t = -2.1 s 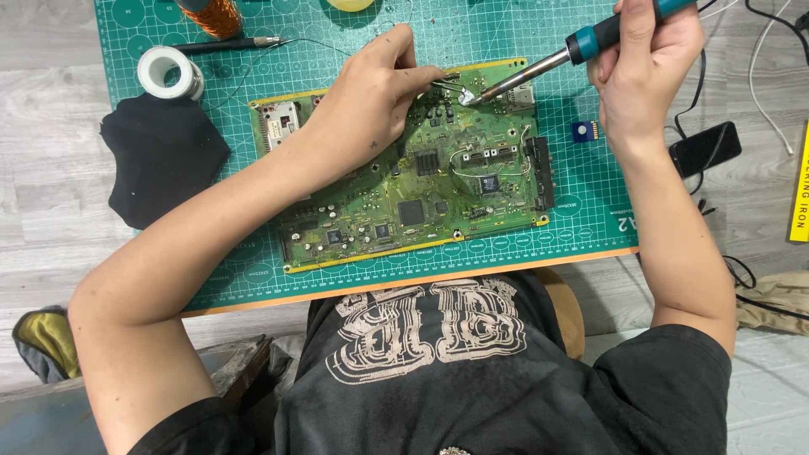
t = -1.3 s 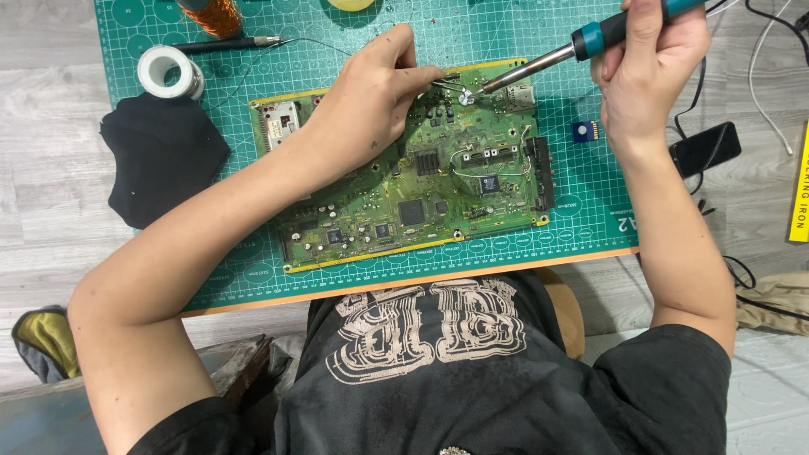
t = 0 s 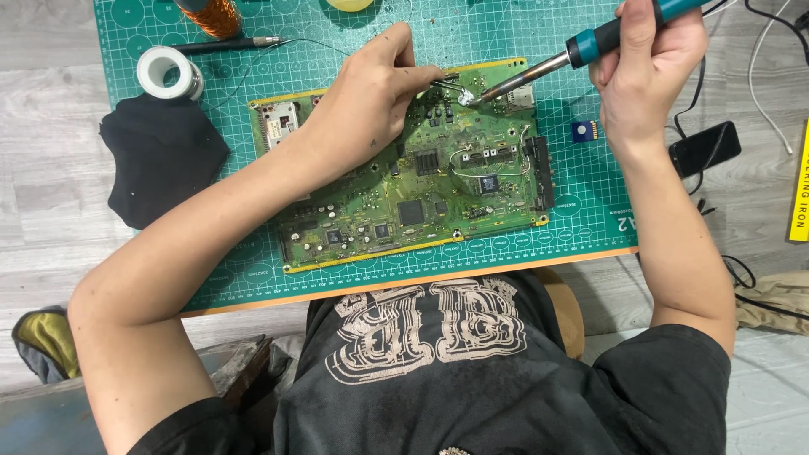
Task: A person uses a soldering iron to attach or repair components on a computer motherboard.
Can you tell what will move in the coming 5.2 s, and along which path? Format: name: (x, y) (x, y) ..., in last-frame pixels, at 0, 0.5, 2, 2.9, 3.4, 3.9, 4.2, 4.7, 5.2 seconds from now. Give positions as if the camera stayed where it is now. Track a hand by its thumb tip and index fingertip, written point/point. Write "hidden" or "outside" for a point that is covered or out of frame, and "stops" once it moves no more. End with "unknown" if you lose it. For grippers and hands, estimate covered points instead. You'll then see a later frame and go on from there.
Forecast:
right hand: (638, 1)/(627, 21) (639, 1)/(628, 21) (645, 7)/(631, 28) (644, 9)/(627, 24) (642, 7)/(626, 28) (643, 6)/(631, 23) (646, 5)/(631, 23) (646, 5)/(633, 22) (662, 1)/(638, 19)

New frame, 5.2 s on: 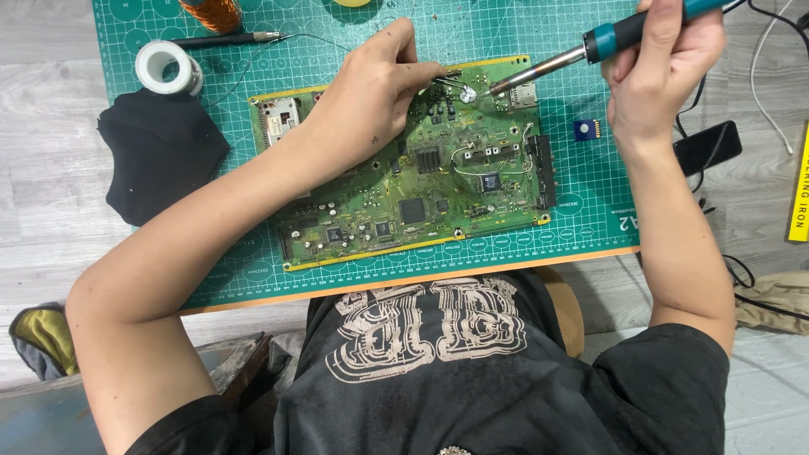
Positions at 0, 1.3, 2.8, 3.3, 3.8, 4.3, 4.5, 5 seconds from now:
metal tweezers: (439, 77) (439, 77) (439, 77) (439, 77) (439, 77) (439, 77) (438, 73) (450, 100)
left hand: (412, 76)/(439, 64) (412, 77)/(441, 64) (415, 76)/(440, 63) (414, 76)/(441, 63) (415, 79)/(439, 60) (410, 76)/(439, 66) (412, 71)/(437, 58) (433, 96)/(443, 93)
right hand: outside/(643, 17) (654, 3)/(636, 24) outside/(634, 22) (647, 1)/(634, 20) outside/(639, 19) outside/(643, 11) outside/(647, 3) outside/(640, 13)

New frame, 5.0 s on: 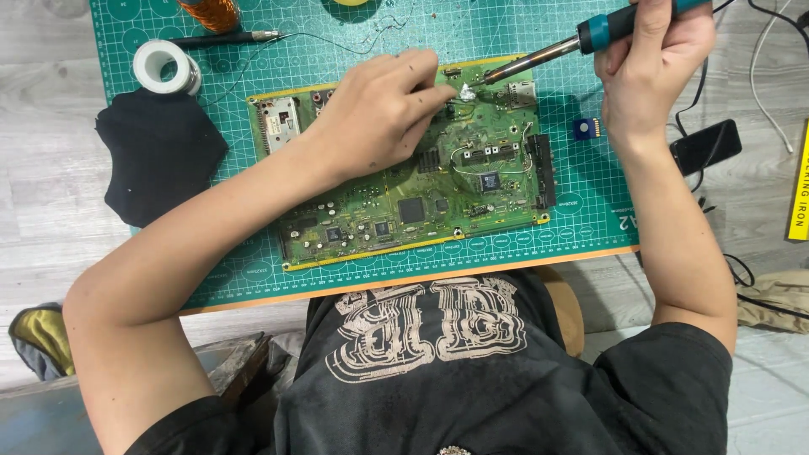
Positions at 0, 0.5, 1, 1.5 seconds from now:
metal tweezers: (449, 99) (448, 98) (448, 96) (444, 81)
left hand: (432, 95)/(442, 92) (432, 92)/(432, 97) (430, 94)/(435, 96) (413, 78)/(431, 76)

